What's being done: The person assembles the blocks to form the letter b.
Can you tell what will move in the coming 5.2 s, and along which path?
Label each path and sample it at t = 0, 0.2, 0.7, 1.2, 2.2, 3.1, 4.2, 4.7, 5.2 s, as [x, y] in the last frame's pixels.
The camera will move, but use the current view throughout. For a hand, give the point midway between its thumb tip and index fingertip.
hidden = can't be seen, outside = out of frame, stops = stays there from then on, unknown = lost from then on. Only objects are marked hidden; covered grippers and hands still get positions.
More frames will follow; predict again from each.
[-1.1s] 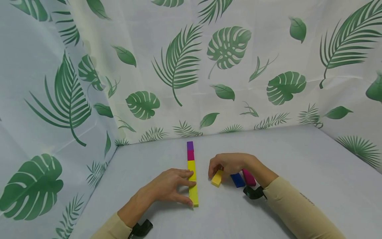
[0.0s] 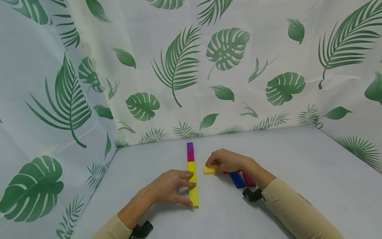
yellow block: [211, 170] [209, 168] [207, 166] [205, 164] stops
right hand: [216, 170] [215, 168] [215, 165] [213, 164] [210, 162] [210, 163] [208, 160] [216, 154] [220, 152]

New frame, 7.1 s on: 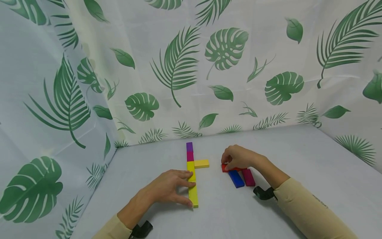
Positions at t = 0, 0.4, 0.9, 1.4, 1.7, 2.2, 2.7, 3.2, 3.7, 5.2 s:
red block: [227, 169] [225, 168] [223, 165] [220, 164] [220, 163] [220, 164] [219, 164] [218, 165] stops
right hand: [229, 166] [227, 165] [227, 163] [225, 163] [224, 163] [224, 163] [223, 163] [222, 164] stops

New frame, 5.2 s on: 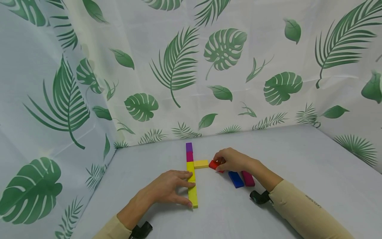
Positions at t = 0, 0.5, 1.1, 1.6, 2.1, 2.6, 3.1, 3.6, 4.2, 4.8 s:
right hand: [220, 166] [221, 166] [221, 164] [227, 164] [232, 165] [234, 167] [236, 170] [238, 174] [239, 177] [238, 178]

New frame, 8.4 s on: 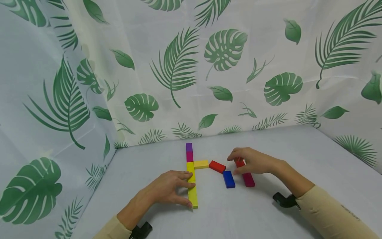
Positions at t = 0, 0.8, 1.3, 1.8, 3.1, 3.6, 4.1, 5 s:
right hand: [236, 167] [239, 164] [241, 163] [243, 164] [245, 163] [245, 163] [245, 160] [235, 163]

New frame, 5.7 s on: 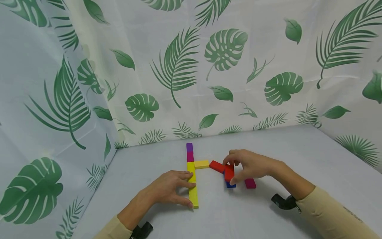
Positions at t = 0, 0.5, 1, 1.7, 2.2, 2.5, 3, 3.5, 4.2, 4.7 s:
red block: [229, 173] [228, 187] [225, 194] [226, 200] [228, 202] [227, 203] [227, 201] [228, 199] [228, 197] [228, 196]
right hand: [232, 175] [231, 188] [229, 197] [229, 203] [230, 205] [232, 203] [231, 203] [233, 201] stops

